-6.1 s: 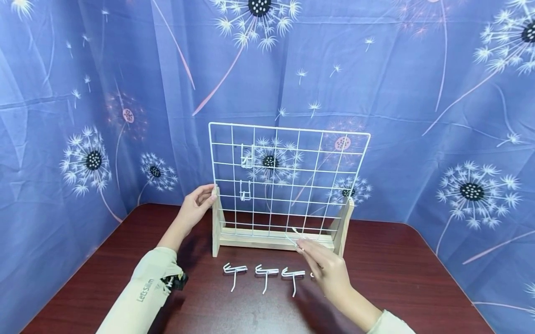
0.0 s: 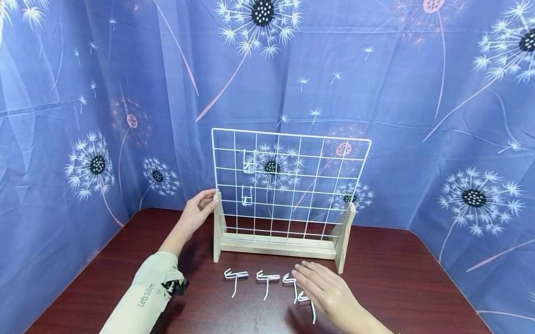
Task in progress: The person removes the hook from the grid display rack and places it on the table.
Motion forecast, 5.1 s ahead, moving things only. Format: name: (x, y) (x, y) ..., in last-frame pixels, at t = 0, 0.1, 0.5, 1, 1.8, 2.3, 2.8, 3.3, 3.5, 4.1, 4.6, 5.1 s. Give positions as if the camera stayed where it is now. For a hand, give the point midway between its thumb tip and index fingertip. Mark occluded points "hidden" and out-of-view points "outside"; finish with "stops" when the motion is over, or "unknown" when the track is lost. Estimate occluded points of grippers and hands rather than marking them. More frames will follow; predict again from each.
right hand: (299, 280) (297, 276) (291, 256) (282, 232) (264, 206) (253, 201) (250, 199) (247, 200) (246, 200) (246, 200) (248, 197) (251, 196)

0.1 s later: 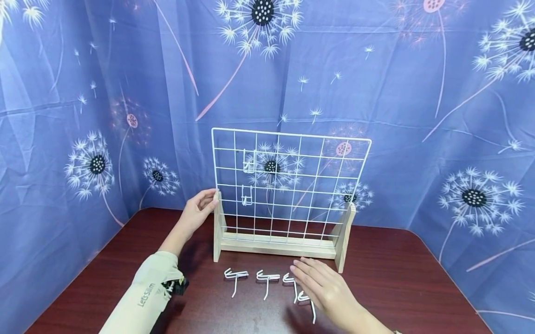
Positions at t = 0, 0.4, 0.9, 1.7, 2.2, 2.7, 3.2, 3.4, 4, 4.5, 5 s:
right hand: (297, 276) (291, 256) (282, 232) (264, 206) (253, 201) (250, 199) (247, 199) (247, 200) (246, 200) (248, 197) (251, 195)

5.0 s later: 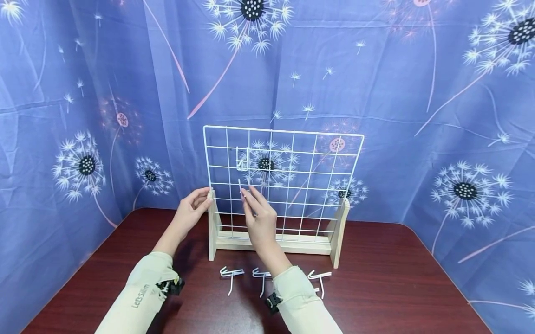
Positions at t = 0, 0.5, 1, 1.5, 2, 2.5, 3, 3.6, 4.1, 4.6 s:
white metal display hook: (244, 192) (252, 192) (257, 192) (260, 196) (267, 202) (274, 208) (279, 217) (280, 233) (280, 249) (278, 264)
right hand: (244, 194) (252, 195) (259, 196) (262, 201) (270, 208) (277, 215) (284, 225) (287, 242) (286, 260) (284, 274)

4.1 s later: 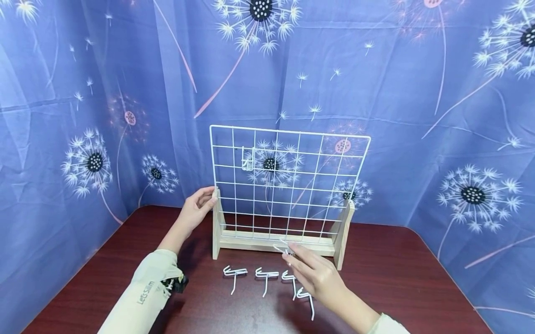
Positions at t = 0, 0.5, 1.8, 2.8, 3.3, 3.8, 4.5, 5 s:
white metal display hook: (284, 250) (282, 265) (277, 288) (277, 293) stops
right hand: (290, 261) (289, 275) (283, 301) (285, 308) (280, 308) (277, 312) (281, 290) (278, 270)

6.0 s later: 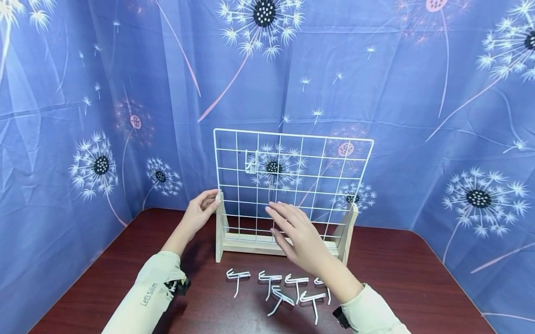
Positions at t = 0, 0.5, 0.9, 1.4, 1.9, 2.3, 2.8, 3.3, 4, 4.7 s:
white metal display hook: (251, 165) (251, 165) (251, 165) (251, 165) (251, 165) (250, 165) (250, 164) (250, 161) (254, 166) (261, 176)
right hand: (271, 219) (266, 198) (263, 182) (260, 172) (253, 165) (250, 164) (249, 166) (249, 164) (255, 169) (261, 180)

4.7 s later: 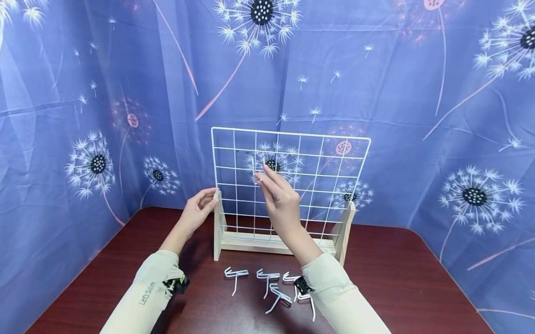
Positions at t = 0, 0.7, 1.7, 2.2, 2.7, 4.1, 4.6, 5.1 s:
white metal display hook: (259, 174) (263, 183) (261, 202) (257, 218) (255, 232) (246, 274) (247, 286) (248, 289)
right hand: (259, 178) (265, 189) (265, 210) (261, 227) (261, 242) (254, 285) (255, 296) (255, 299)

